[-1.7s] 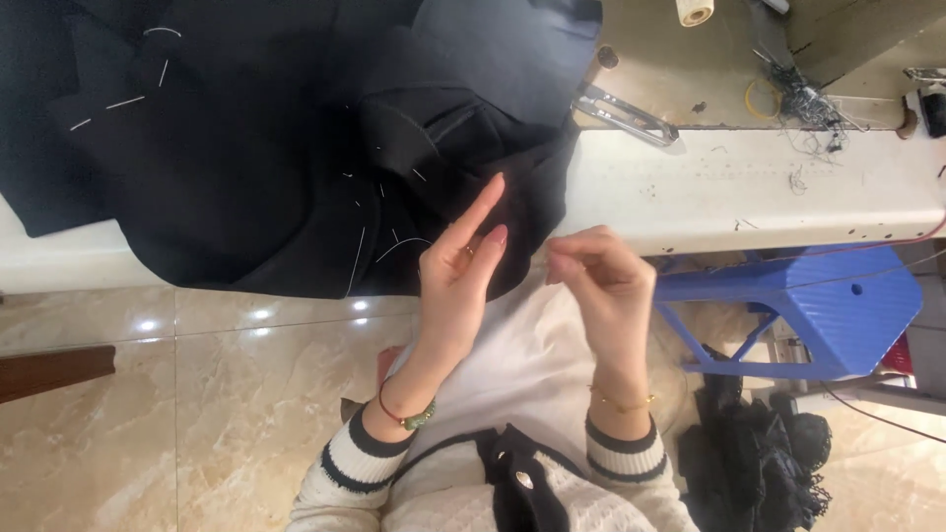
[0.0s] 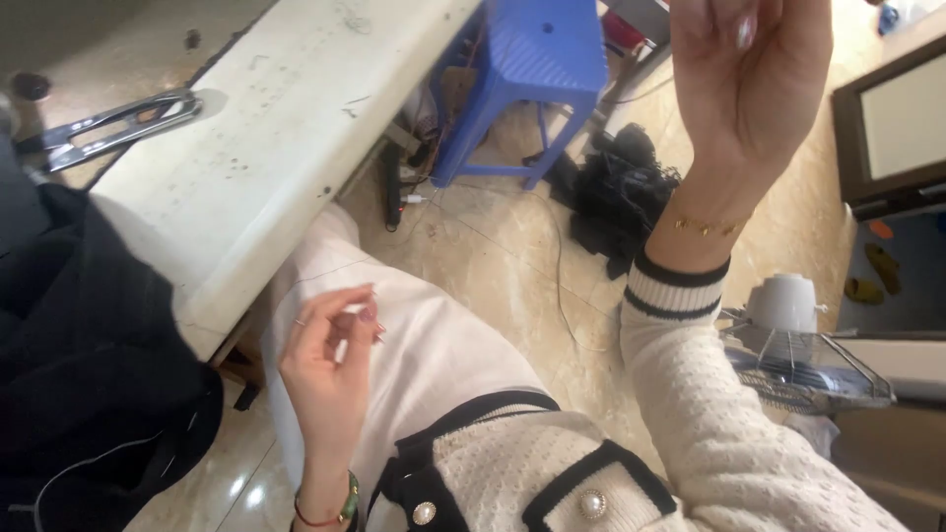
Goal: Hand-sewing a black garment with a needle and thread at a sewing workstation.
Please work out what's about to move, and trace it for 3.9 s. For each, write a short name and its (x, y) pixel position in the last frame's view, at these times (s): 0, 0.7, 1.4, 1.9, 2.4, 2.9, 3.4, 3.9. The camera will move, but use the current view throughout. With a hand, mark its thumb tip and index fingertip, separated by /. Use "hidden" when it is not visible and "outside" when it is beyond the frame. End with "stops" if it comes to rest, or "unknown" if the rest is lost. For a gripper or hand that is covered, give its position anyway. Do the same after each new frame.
black garment with white basting stitches: (81, 369) outside outside outside outside outside outside outside
sewing needle with dark thread: hidden (263, 319) (201, 344) (193, 342) (197, 341) (185, 346) hidden hidden
left hand: (366, 309)/(369, 296) (172, 403)/(95, 413) (166, 363)/(95, 345) (175, 359)/(92, 346) (189, 351)/(114, 338) (186, 354)/(93, 348) (136, 374)/(48, 368) (127, 378)/(22, 374)

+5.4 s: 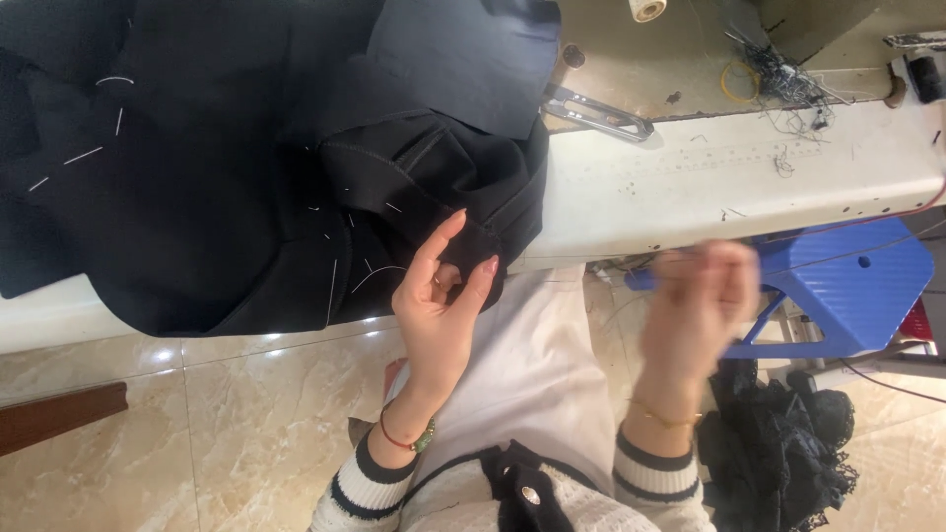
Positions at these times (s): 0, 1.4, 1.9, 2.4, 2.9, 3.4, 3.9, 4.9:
black garment with white basting stitches: (281, 163) (289, 165) (295, 170) (300, 171) (306, 171) (303, 170) (299, 167) (290, 169)
sewing needle with dark thread: hidden (593, 301) (528, 284) (528, 280) (528, 281) (525, 282) (532, 282) hidden
left hand: (491, 264)/(461, 217) (516, 285)/(516, 257) (508, 275)/(497, 246) (511, 278)/(498, 249) (514, 278)/(498, 246) (516, 279)/(499, 247) (515, 291)/(505, 265) (496, 272)/(484, 247)
right hand: (705, 246)/(695, 258) (626, 283)/(620, 272) (533, 297)/(534, 287) (532, 294)/(533, 280) (533, 292)/(534, 279) (530, 292)/(532, 283) (532, 288)/(542, 271) (867, 272)/(851, 271)

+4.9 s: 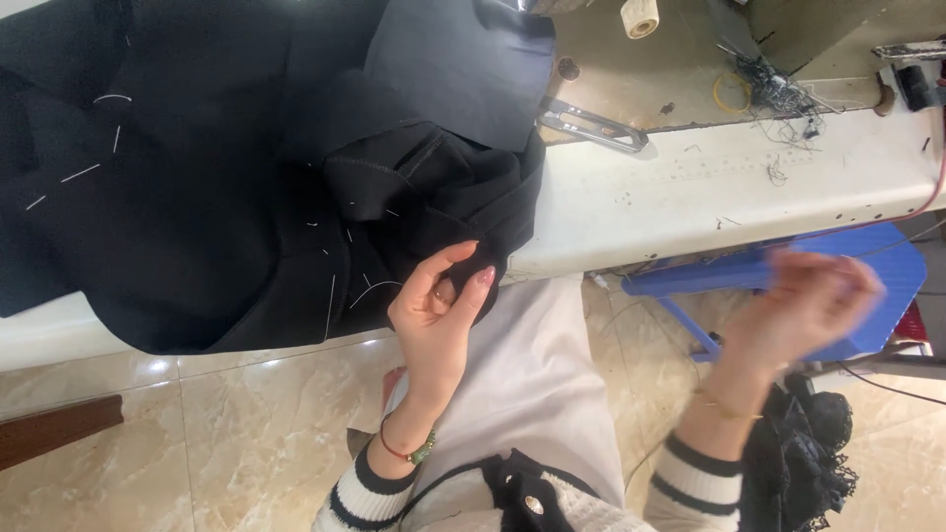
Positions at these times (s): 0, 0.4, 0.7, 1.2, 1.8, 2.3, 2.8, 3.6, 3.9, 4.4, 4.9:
sewing needle with dark thread: hidden hidden hidden hidden hidden hidden (527, 272) (496, 295) (525, 317) (590, 295) (599, 264)
left hand: (485, 274)/(473, 250) (490, 276)/(475, 250) (491, 280)/(475, 253) (485, 277)/(471, 253) (489, 277)/(478, 254) (491, 281)/(476, 252) (505, 281)/(493, 256) (455, 314)/(471, 244) (478, 284)/(465, 242) (498, 284)/(482, 254) (499, 286)/(485, 257)
right hand: (851, 272)/(835, 271) (548, 291)/(557, 259) (515, 290)/(544, 266) (669, 269)/(671, 278) (812, 282)/(802, 301) (631, 282)/(622, 264) (531, 270)/(524, 272) (484, 325)/(506, 288) (525, 319)/(527, 315) (595, 293)/(588, 304) (609, 259)/(604, 281)

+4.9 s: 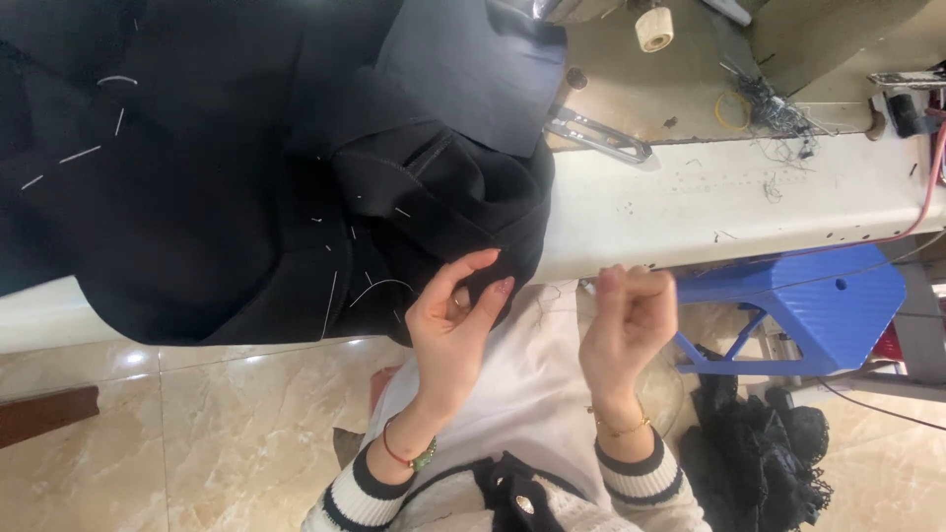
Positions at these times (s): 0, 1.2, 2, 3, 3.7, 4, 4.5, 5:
black garment with white basting stitches: (284, 166) (292, 164) (360, 168) (335, 170) (310, 150) (258, 149) (276, 162) (215, 175)
sewing needle with dark thread: (603, 272) (727, 262) (745, 279) (790, 301) (638, 354) (597, 263) (530, 110) (484, 161)
left hand: (504, 290)/(491, 260) (480, 273)/(470, 235) (641, 297)/(621, 332) (498, 321)/(479, 300) (400, 102)/outside (447, 228)/(497, 85) (464, 290)/(505, 210) (398, 297)/(426, 245)
right hand: (613, 267)/(607, 289) (728, 266)/(722, 284) (752, 282)/(745, 298) (795, 306)/(794, 289) (684, 329)/(676, 337) (638, 285)/(627, 285) (535, 101)/(536, 110) (494, 153)/(489, 166)

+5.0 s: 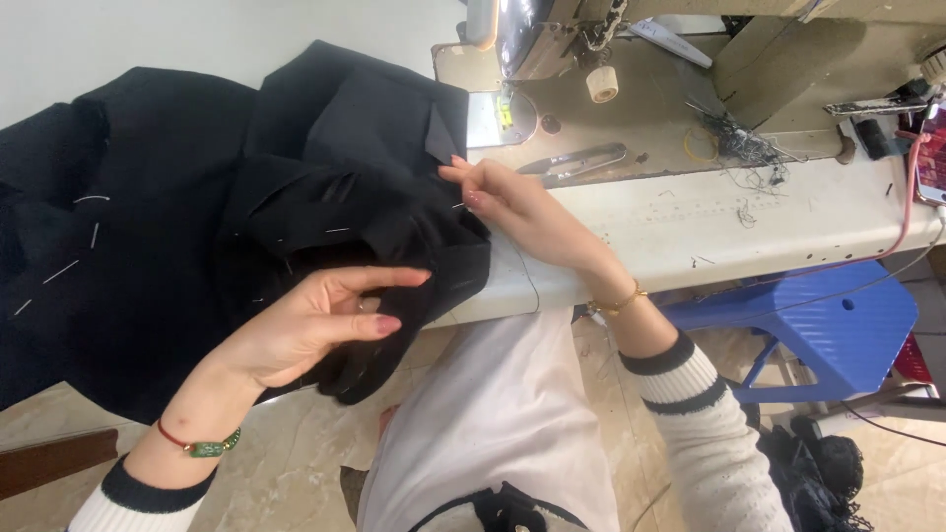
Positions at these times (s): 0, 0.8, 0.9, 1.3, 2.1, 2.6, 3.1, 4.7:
black garment with white basting stitches: (222, 229) (201, 196) (214, 200) (258, 213) (232, 229) (223, 195) (250, 249) (305, 274)
sewing needle with dark thread: (460, 205) hidden hidden hidden hidden (412, 377) (436, 416) hidden
left hand: (386, 332)/(412, 282) (329, 62)/outside unknown
right hand: (468, 198)/(465, 209) (662, 312)/(645, 325) (681, 320)/(663, 322) (865, 320)/(866, 312) (409, 334)/(394, 371) (421, 374)/(429, 370) (438, 418)/(449, 412) (513, 378)/(516, 382)

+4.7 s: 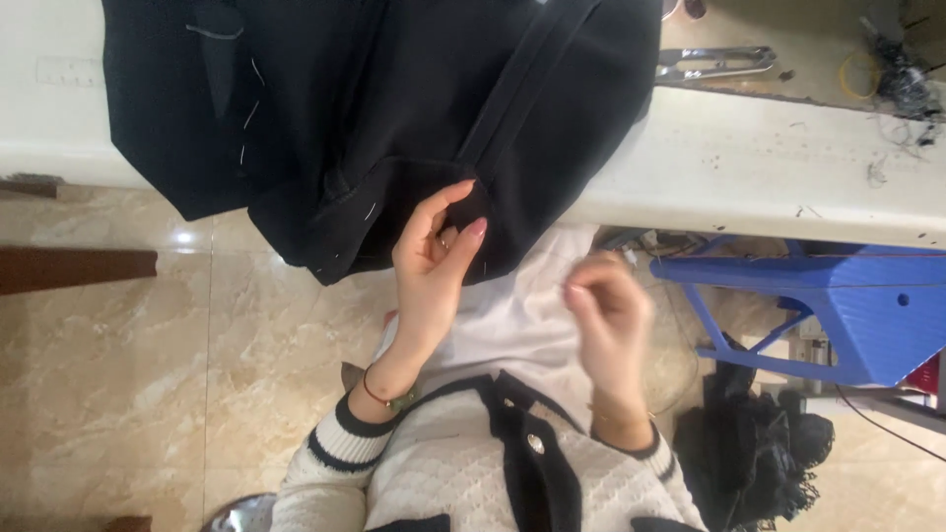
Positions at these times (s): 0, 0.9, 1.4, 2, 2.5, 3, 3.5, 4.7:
black garment with white basting stitches: (384, 111) (381, 92) (382, 88) (382, 86) (382, 82) (381, 77) (383, 81) (375, 78)
right hand: (575, 276)/(575, 281) (504, 234)/(507, 225) (501, 236)/(504, 223) (502, 232)/(506, 222) (503, 214)/(501, 195) (944, 253)/(943, 244) (564, 212)/(563, 191) (738, 153)/(755, 141)

